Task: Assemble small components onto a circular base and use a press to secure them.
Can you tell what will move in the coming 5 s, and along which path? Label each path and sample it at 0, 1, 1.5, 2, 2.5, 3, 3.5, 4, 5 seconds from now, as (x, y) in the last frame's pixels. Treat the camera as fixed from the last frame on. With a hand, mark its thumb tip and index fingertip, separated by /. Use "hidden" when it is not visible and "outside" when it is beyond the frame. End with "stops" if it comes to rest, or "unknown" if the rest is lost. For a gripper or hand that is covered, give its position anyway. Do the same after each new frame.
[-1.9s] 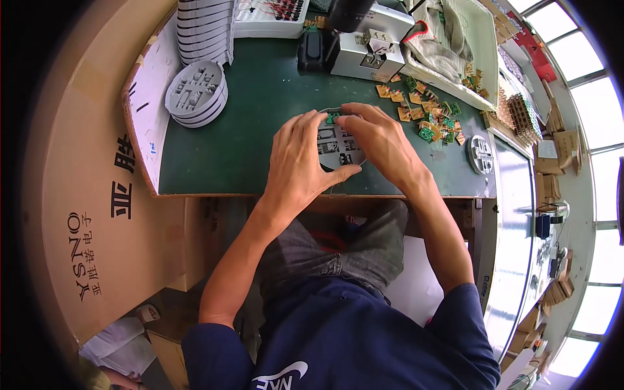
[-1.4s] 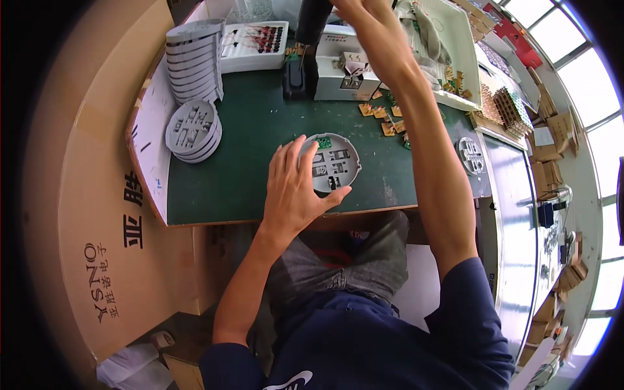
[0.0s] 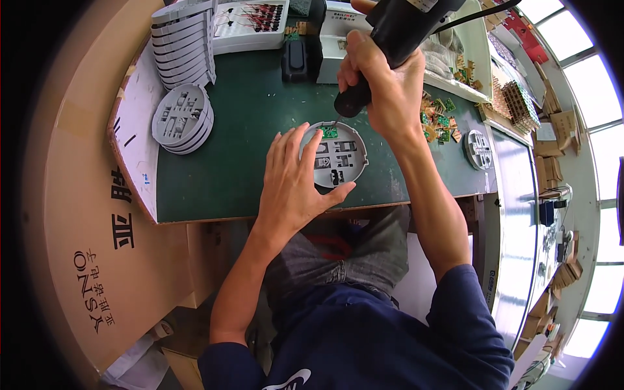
black electric screwdriver: (395, 39) (350, 18) (336, 6) stops
round gray plastic base: hidden (331, 154) (330, 160) (585, 198) (532, 171) (536, 180) (530, 277) stops
round gray plastic base: (478, 150) (478, 150) (478, 150) (478, 150) (468, 150) (507, 172) hidden hidden hidden
round gray plastic base: (180, 114) (180, 114) (180, 114) (180, 114) (180, 114) (180, 114) (175, 113) (316, 138) (299, 147)
right hand: (350, 30)/(352, 7) (304, 50)/(324, 30) (389, 112)/(341, 108) (470, 153)/(494, 106) (464, 172)/(468, 121) (500, 180)/(516, 152) (489, 147)/(491, 133) (416, 143)/(421, 130) (407, 143)/(406, 127)

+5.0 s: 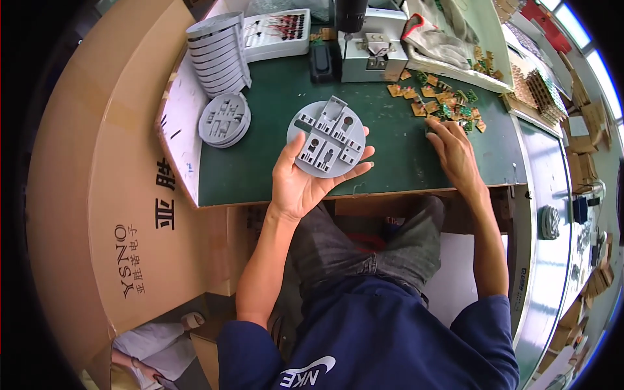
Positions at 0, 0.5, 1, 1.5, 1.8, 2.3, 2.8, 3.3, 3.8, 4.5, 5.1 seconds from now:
round gray plastic base: (327, 138) (319, 137) (316, 138) (318, 130) (314, 130) (317, 137) hidden hidden hidden hidden hidden
small green circuit board: hidden (433, 131) (433, 135) (433, 135) (435, 133) (443, 137) (462, 133) (465, 141) (465, 142) (463, 132) hidden
left hand: (292, 124)/(343, 115) (269, 119)/(334, 108) (257, 122)/(330, 104) (271, 112)/(332, 100) (270, 113)/(328, 102) (268, 119)/(333, 108) (386, 180)/(398, 185) (437, 173)/(443, 178) (432, 194)/(435, 194) (239, 118)/(202, 106) (374, 219)/(358, 178)
right hand: (432, 135)/(429, 119) (435, 139)/(433, 118) (439, 143)/(430, 126) (439, 140)/(433, 125) (437, 141)/(432, 124) (440, 141)/(442, 125) (456, 138)/(465, 124) (454, 148)/(470, 130) (456, 150)/(466, 133) (456, 136)/(462, 123) (466, 156)/(469, 152)

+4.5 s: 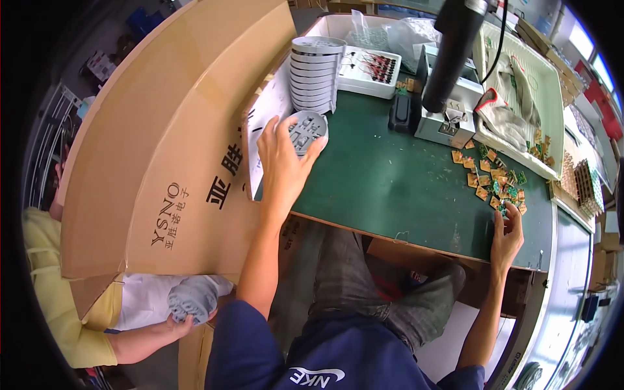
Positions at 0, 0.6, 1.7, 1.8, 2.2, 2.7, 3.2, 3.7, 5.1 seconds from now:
round gray plastic base: hidden (306, 130) (306, 130) (306, 130) (306, 130) (306, 130) (299, 124) (410, 194) (372, 172)
small green circuit board: hidden hidden hidden hidden hidden hidden hidden (471, 175) (452, 193)
left hand: (319, 139)/(290, 116) (407, 265)/(405, 226) (359, 350)/(377, 326) (338, 347)/(351, 321) (352, 317)/(360, 295) (307, 163)/(287, 139) (317, 136)/(283, 110) (416, 219)/(404, 158) (328, 154)/(387, 146)
right hand: (498, 213)/(506, 203) (501, 234)/(504, 230) (423, 221)/(418, 214) (420, 275)/(415, 267) (409, 268)/(405, 260) (405, 273)/(403, 265) (479, 208)/(482, 195) (470, 179)/(476, 167) (461, 204)/(454, 186)

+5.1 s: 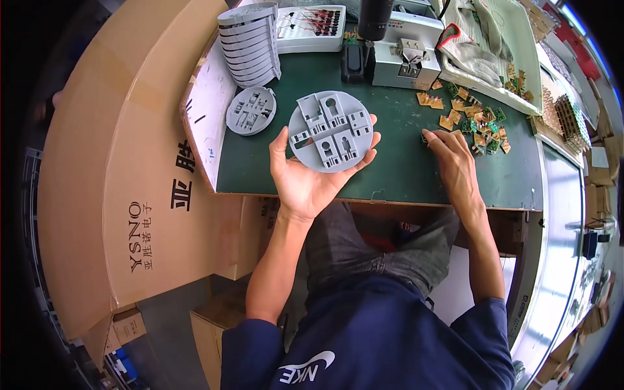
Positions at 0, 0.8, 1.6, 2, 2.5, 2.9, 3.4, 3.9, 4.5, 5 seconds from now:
round gray plastic base: (331, 132) (332, 127) (330, 126) (329, 126) (384, 146) stops
small green circuit board: (427, 138) (432, 138) (430, 139) (433, 137) (436, 141) (429, 150) (418, 157) (421, 132) (373, 126) (378, 126)
right hand: (439, 149)/(428, 131) (432, 152)/(433, 132) (429, 150)/(432, 131) (432, 148)/(435, 130) (435, 153)/(429, 132) (425, 163)/(419, 138) (415, 169)/(408, 147) (416, 151)/(413, 126) (389, 136)/(374, 117) (402, 96)/(396, 70)

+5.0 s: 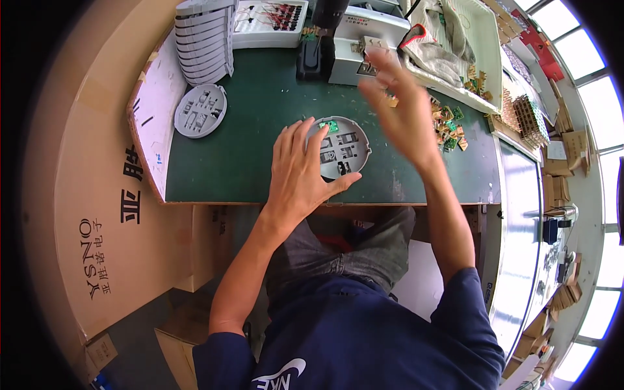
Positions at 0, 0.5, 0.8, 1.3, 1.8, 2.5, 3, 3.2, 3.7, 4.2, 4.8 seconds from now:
black electric screwdriver: (330, 13) (394, 16) (405, 7) (394, 34) (381, 41) (365, 36) (324, 5) stops
round gray plastic base: (338, 147) (337, 149) (340, 149) (339, 150) (337, 150) (335, 149) (322, 154) (359, 164) (479, 167) (483, 170) (483, 170)
small green circuit board: (331, 127) (331, 128) (335, 129) (334, 129) (333, 129) (332, 128) (318, 121) (362, 132) hidden hidden hidden
round gray plastic base: (200, 110) (200, 110) (200, 110) (200, 110) (200, 110) (200, 110) (200, 110) (200, 110) (200, 109) (330, 135) (334, 139)
right hand: (357, 95)/(353, 68) outside outside (353, 30)/(354, 10) (338, 36)/(342, 26) (314, 51)/(322, 32) (391, 73)/(383, 55) (403, 125)/(352, 125) (467, 169)/(488, 146) (413, 144)/(411, 125) (407, 146)/(410, 127)

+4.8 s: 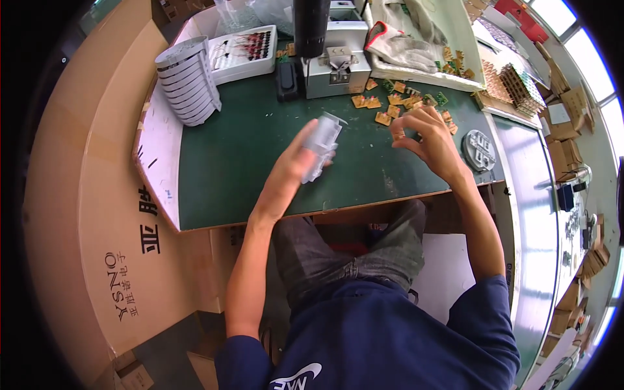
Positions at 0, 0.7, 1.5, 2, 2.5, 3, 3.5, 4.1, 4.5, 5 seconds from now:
round gray plastic base: (321, 148) (282, 145) (281, 148) (285, 152) (315, 207) hidden hidden hidden hidden hidden
small green circuit board: (400, 134) (379, 144) (383, 145) (384, 144) (392, 141) (399, 133) (406, 138) (400, 137) (407, 139) (395, 139)
round gray plastic base: (181, 52) (181, 52) (181, 52) (181, 52) (181, 52) (181, 52) (181, 52) (187, 48) (214, 64) (327, 163)
left hand: (323, 157)/(319, 124) (234, 138)/(299, 118) (226, 140)/(293, 112) (230, 142)/(301, 115) (267, 203)/(330, 184) (366, 197)/(366, 185) (372, 228)/(367, 227) (208, 50)/(179, 41) (235, 101)/(189, 32) (342, 194)/(312, 124)
right hand: (396, 141)/(396, 123) (386, 154)/(386, 137) (390, 155)/(387, 137) (390, 155)/(389, 136) (393, 152)/(396, 132) (399, 146)/(405, 128) (403, 149)/(409, 132) (400, 147)/(405, 130) (406, 149)/(411, 131) (393, 151)/(398, 132)

